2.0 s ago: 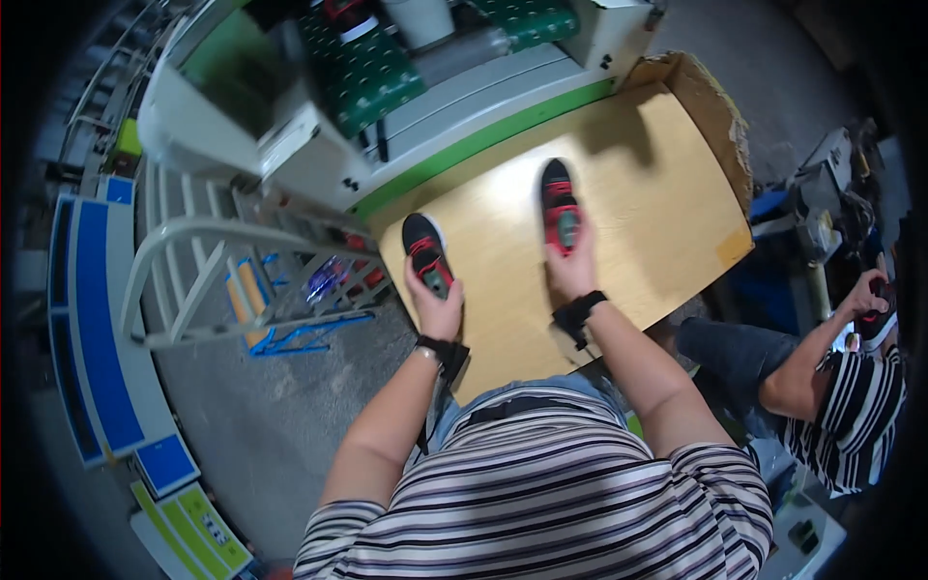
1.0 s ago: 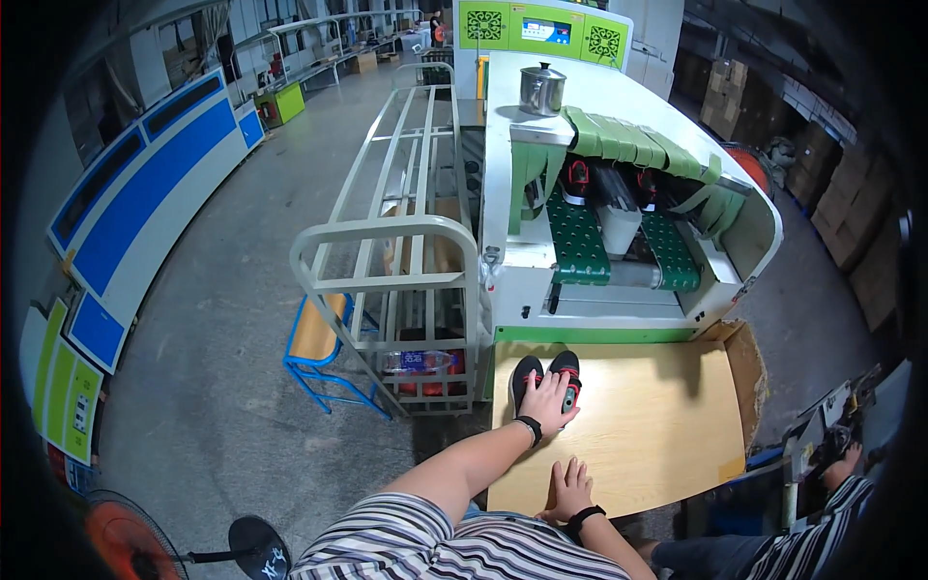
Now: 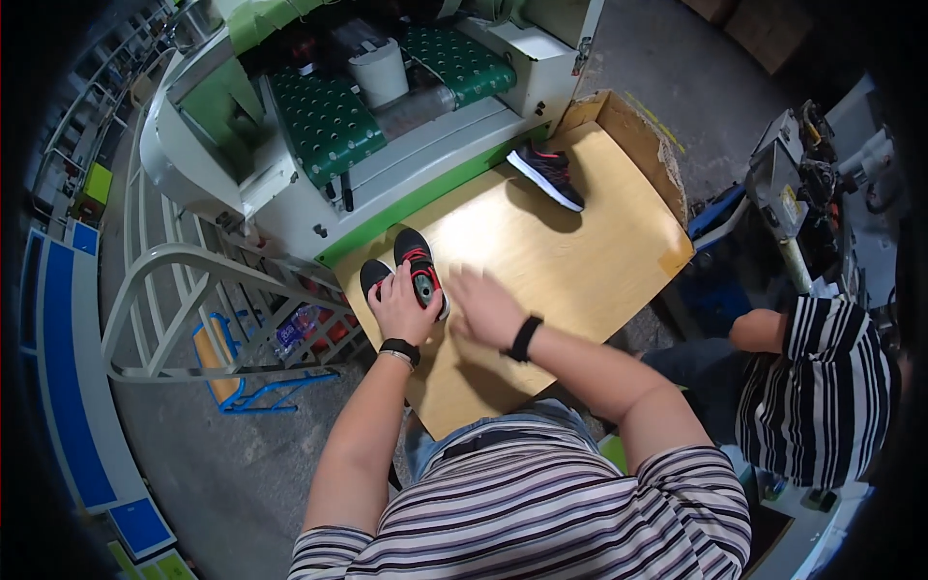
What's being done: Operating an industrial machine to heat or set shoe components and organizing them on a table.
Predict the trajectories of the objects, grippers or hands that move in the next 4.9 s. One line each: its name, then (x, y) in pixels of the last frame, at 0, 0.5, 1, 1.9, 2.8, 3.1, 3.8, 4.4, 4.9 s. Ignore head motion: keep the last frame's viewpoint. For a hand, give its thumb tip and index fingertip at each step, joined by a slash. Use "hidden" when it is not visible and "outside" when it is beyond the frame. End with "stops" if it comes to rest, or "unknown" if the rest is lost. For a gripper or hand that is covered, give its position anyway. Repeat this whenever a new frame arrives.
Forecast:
black sneaker with red laces: (376, 283) (376, 283) (376, 283) (376, 283) (390, 298) (387, 301) (390, 294) (425, 259) (325, 70)
black sneaker with red laces: (419, 270) (423, 272) (426, 255) (329, 77) stops
black sneaker with red laces: (547, 177) (544, 179) (563, 237) (463, 21) stops
black sneaker with red laces: hidden hidden hidden hidden (682, 260) (682, 260) (502, 256) (484, 244) (470, 32)
left hand: (437, 292)/(404, 263) (438, 301)/(402, 268) (447, 277)/(403, 257) (395, 275)/(355, 240) (408, 314)/(365, 296) (408, 321)/(365, 302) (422, 323)/(374, 303) (452, 295)/(410, 266) (362, 108)/(301, 92)
right hand: (456, 322)/(451, 285) (561, 211)/(569, 188) (552, 274)/(585, 245) (486, 330)/(478, 276) (504, 391)/(485, 331) (496, 387)/(484, 337) (510, 245)/(519, 215) (487, 279)/(502, 233) (478, 49)/(500, 22)

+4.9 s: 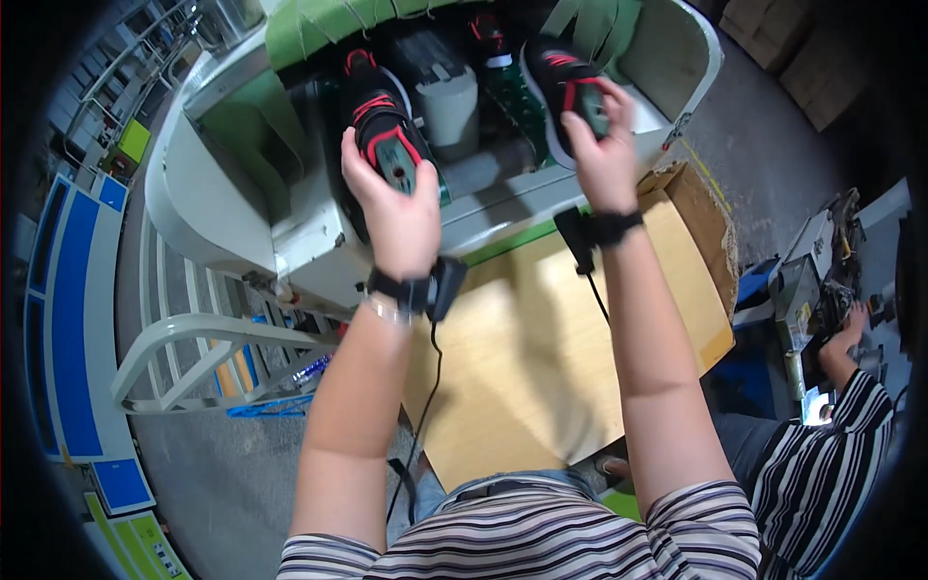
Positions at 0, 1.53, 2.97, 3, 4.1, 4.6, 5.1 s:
black sneaker with red laces: (568, 96) (609, 78) (609, 78) (609, 78) (609, 78) (609, 78) hidden
black sneaker with red laces: hidden (590, 262) (498, 364) (498, 363) (503, 365) (505, 375) (579, 382)
black sneaker with red laces: hidden hidden hidden hidden (711, 388) (711, 388) (488, 316)
right hand: (568, 113)/(597, 82) (577, 241)/(588, 247) (499, 405)/(511, 362) (499, 405)/(512, 362) (502, 403)/(507, 372) (513, 406)/(529, 369) (579, 414)/(601, 384)

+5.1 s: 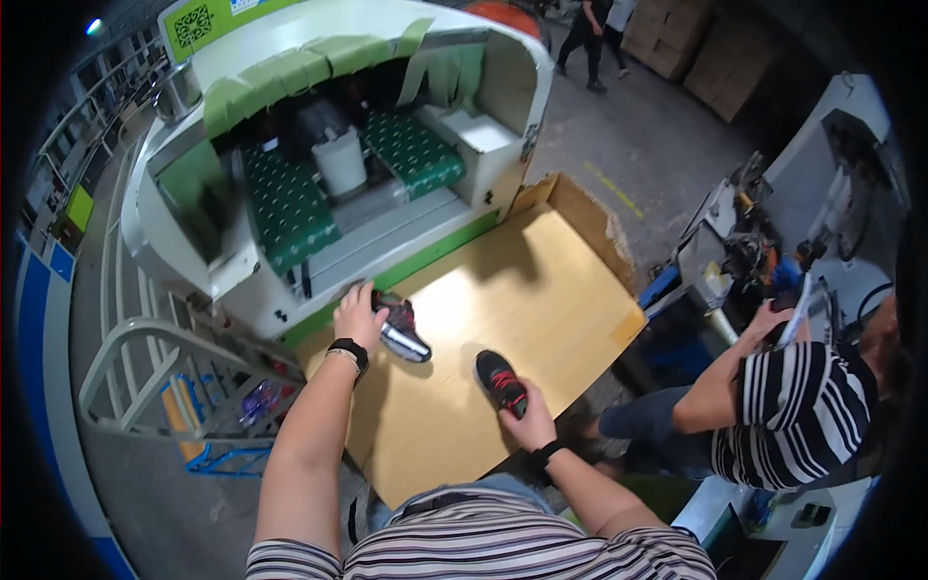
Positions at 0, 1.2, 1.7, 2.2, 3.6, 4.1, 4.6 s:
black sneaker with red laces: (502, 383) (506, 383) (500, 379) (511, 377) (417, 129) stops
black sneaker with red laces: (399, 326) (403, 377) (403, 377) (403, 377) (291, 189) (286, 157) (286, 157)
black sneaker with red laces: hidden hidden hidden (508, 275) (508, 275) (440, 371) (371, 375)
left hand: (384, 313)/(370, 282) (361, 352)/(347, 342) (111, 181)/(109, 188) (342, 347)/(331, 348) (316, 212)/(277, 194) (407, 390)/(385, 326) (380, 367)/(368, 339)
right hand: (506, 411)/(522, 380) (510, 408)/(527, 377) (509, 405)/(528, 375) (511, 403)/(528, 374) (474, 235)/(493, 189) (465, 380)/(459, 356) (458, 545)/(463, 543)

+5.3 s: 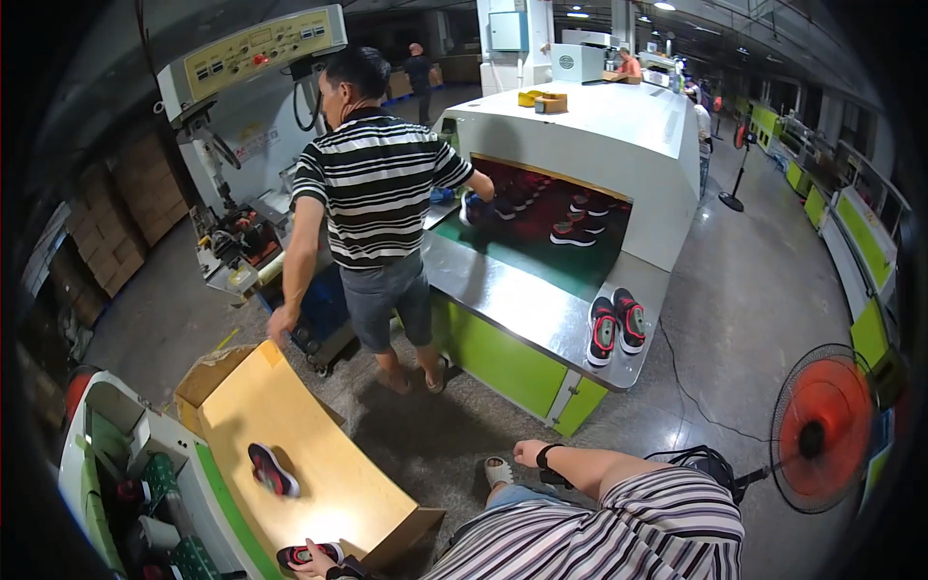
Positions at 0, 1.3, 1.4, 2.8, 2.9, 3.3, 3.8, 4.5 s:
black sneaker with red laces: (309, 555) (308, 560) (309, 552) (308, 560) (312, 565) (289, 558) stops
black sneaker with red laces: (273, 470) (273, 470) (273, 470) (306, 504) (311, 513) (305, 498) (308, 502) (292, 525)
black sneaker with red laces: hidden hidden hidden (223, 425) (223, 425) (223, 425) (223, 425) (293, 467)
left hand: (300, 546)/(280, 558) (345, 534)/(326, 567) (348, 532)/(328, 565) (325, 549)/(301, 573) (330, 557)/outside (325, 500)/(289, 517) (333, 496)/(300, 506) (315, 524)/(279, 521)
right hand: (515, 462)/(516, 456) (331, 474)/(310, 469) (319, 478)/(292, 472) (333, 518)/(321, 496) (355, 529)/(341, 515) (390, 498)/(380, 494) (280, 426)/(265, 406) (268, 458)/(258, 440)

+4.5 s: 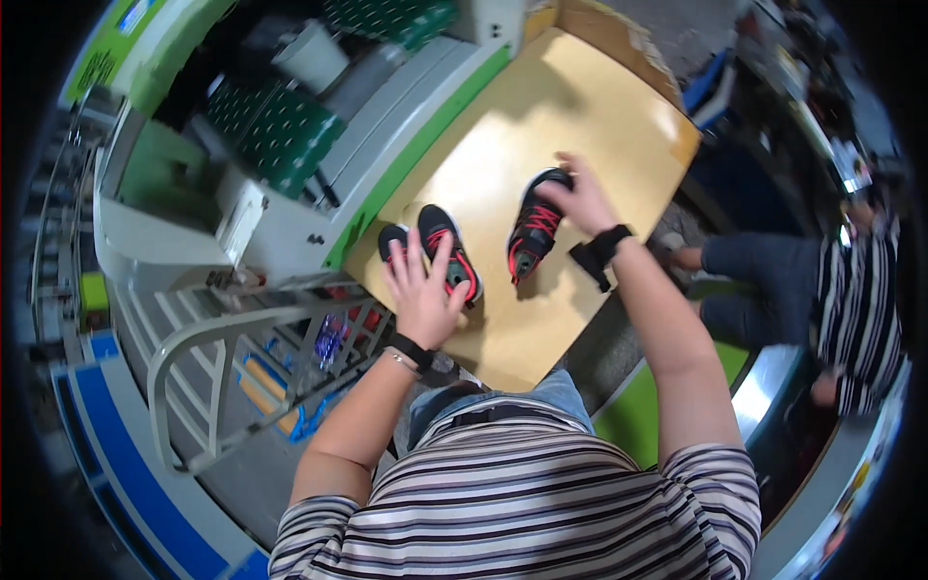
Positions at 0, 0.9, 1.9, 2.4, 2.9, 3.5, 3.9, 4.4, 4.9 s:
black sneaker with red laces: (538, 223) (487, 243) stops
left hand: (463, 287)/(447, 237) (459, 254)/(440, 212) (454, 250)/(428, 206) stops
right hand: (540, 187)/(560, 155) (552, 437)/(557, 431) (541, 459)/(546, 456) stops

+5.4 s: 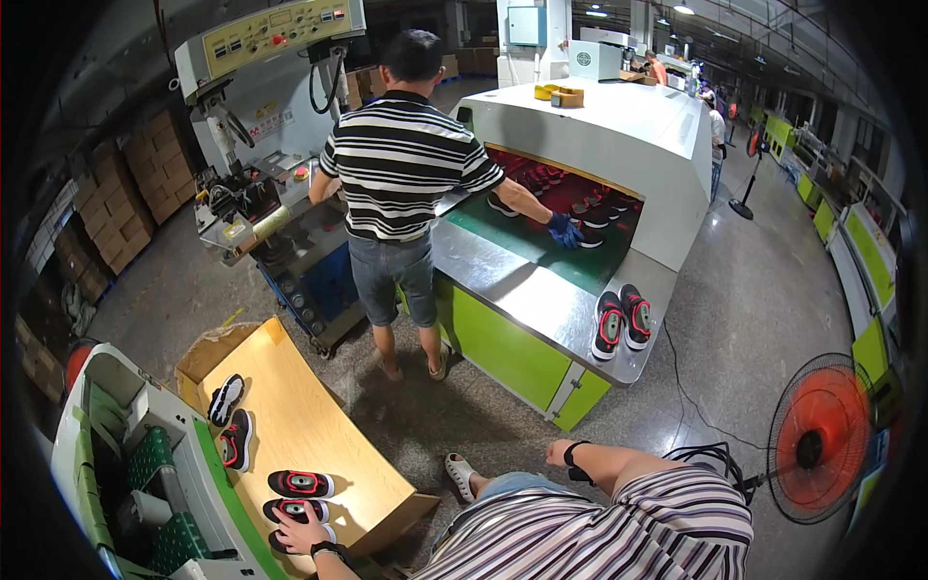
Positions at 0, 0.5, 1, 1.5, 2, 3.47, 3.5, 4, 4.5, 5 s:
right hand: (545, 464)/(548, 459) (545, 464)/(548, 458) (548, 464)/(550, 460) (543, 461)/(548, 458) (547, 466)/(549, 460) (545, 460)/(551, 461) (545, 460)/(551, 461) (545, 461)/(548, 458) (548, 465)/(551, 461) (527, 439)/(529, 436)

